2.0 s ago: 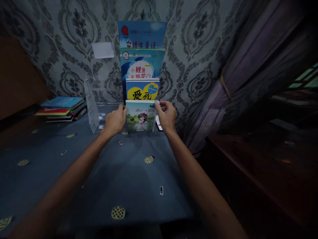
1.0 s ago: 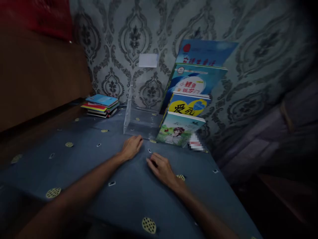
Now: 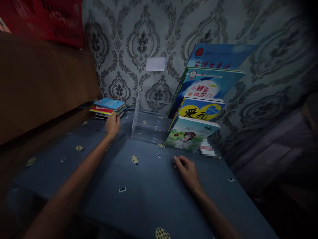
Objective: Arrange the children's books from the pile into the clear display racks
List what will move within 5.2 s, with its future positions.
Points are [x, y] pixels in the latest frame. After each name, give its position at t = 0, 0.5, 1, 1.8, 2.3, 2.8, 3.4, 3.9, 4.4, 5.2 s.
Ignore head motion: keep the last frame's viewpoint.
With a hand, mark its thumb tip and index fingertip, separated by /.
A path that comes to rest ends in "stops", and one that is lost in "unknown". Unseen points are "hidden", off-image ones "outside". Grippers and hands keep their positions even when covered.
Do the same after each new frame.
light blue book with a girl in a yellow hat and blue overalls: [109, 104] [109, 104] [109, 104] [111, 102] [110, 102] [108, 102] [107, 102] [105, 114] [111, 153] [145, 182]
left hand: [119, 117]/[121, 116] [115, 110]/[115, 108] [118, 113]/[119, 106] [117, 109]/[115, 108] [117, 108]/[116, 108] [117, 109]/[118, 109] [115, 110]/[112, 110] [102, 126]/[109, 125] [120, 173]/[129, 167] [156, 204]/[164, 197]
right hand: [173, 156]/[175, 165] [173, 155]/[176, 166] [174, 156]/[176, 166] [173, 156]/[177, 166] [172, 156]/[176, 167] [173, 156]/[177, 167] [173, 157]/[176, 166] [172, 158]/[175, 167] [171, 160]/[174, 168] [166, 166]/[166, 170]

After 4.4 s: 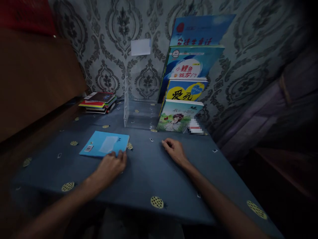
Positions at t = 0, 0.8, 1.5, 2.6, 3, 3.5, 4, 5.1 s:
light blue book with a girl in a yellow hat and blue overalls: [105, 144] [139, 163] [141, 163] [140, 162] [139, 161] [139, 160] [145, 159] [141, 155]
left hand: [115, 160]/[125, 154] [150, 179]/[157, 173] [123, 150]/[125, 144] [129, 177]/[132, 165] [129, 180]/[143, 170] [130, 172]/[146, 169] [141, 166]/[139, 170] [157, 169]/[155, 157]
right hand: [162, 141]/[165, 148] [157, 147]/[157, 151] [138, 167]/[135, 152] [155, 190]/[149, 177] [153, 192]/[147, 174] [155, 193]/[149, 170] [161, 170]/[156, 162] [160, 152]/[159, 156]

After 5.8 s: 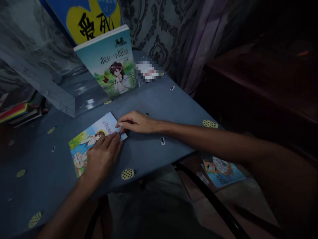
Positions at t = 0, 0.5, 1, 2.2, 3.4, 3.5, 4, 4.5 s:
light blue book with a girl in a yellow hat and blue overalls: [96, 141] [97, 141] [96, 141] [90, 142] [83, 143] [83, 143] [83, 141] [90, 142]
left hand: [121, 141]/[121, 136] [120, 141]/[121, 137] [119, 142]/[121, 137] [91, 172]/[89, 160] [82, 174]/[92, 167] [82, 175]/[92, 167] [79, 178]/[90, 168] [88, 134]/[86, 124]
right hand: [118, 125]/[118, 132] [121, 128]/[119, 131] [122, 129]/[121, 133] [114, 117]/[112, 118] [97, 161]/[90, 165] [97, 161]/[90, 164] [95, 173]/[92, 171] [96, 181]/[89, 178]

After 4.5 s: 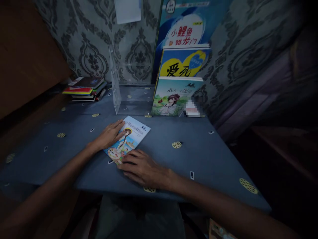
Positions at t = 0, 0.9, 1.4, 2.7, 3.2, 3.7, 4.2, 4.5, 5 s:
light blue book with a girl in a yellow hat and blue overalls: [127, 139] [124, 143] [126, 144] [127, 141] [132, 140] [135, 141] [134, 139] stops
left hand: [126, 132]/[125, 123] [130, 126]/[131, 119] [133, 127]/[134, 120] [125, 125]/[121, 124] [122, 128]/[122, 123] [120, 129]/[122, 122] [135, 129]/[138, 124] [139, 132]/[144, 127] [143, 159]/[153, 157]
right hand: [123, 175]/[117, 169] [134, 136]/[136, 125] [136, 136]/[140, 126] [126, 172]/[132, 168] [131, 143]/[125, 134] [134, 129]/[140, 119] [145, 127]/[141, 120] stops

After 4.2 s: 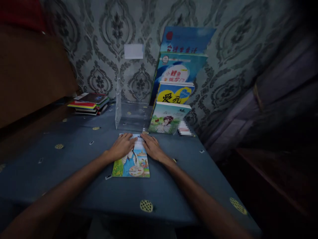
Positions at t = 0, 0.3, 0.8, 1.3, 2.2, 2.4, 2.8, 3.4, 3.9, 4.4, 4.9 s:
light blue book with a girl in a yellow hat and blue overalls: [132, 155] [131, 155] [132, 153] [132, 155] [131, 155] [132, 155] [132, 154] [131, 147] [133, 142] [143, 145] [148, 166]
left hand: [133, 144]/[136, 140] [138, 148]/[142, 143] [141, 176]/[150, 174] [126, 143]/[130, 139] [122, 138]/[127, 136] [121, 139]/[124, 135] [120, 137]/[121, 129] [128, 138]/[125, 128] [129, 142]/[130, 137] [134, 150]/[139, 148] [138, 167]/[147, 163]
right hand: [143, 143]/[140, 136] [144, 143]/[140, 135] [145, 143]/[139, 136] [142, 145]/[140, 138] [119, 163]/[117, 151] [131, 149]/[132, 141] [134, 148]/[136, 140] [141, 141]/[139, 141] [147, 141]/[145, 141] [165, 127]/[163, 125] [165, 126]/[164, 124]

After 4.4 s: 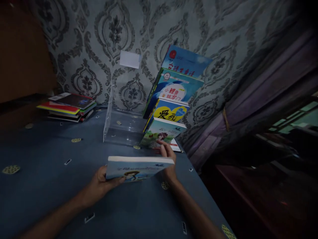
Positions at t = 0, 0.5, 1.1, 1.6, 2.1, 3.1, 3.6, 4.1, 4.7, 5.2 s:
light blue book with a girl in a yellow hat and blue overalls: [138, 170] [147, 206] [151, 206] [152, 201] [131, 161] [125, 164] [125, 166] [127, 168] [138, 165] [152, 162]
left hand: [127, 179]/[131, 174] [133, 208]/[145, 202] [131, 203]/[141, 195] [131, 199]/[141, 190] [123, 171]/[125, 164] [122, 167]/[120, 159] [124, 168]/[120, 157] [126, 168]/[123, 159] [138, 168]/[131, 154] [153, 168]/[147, 149]

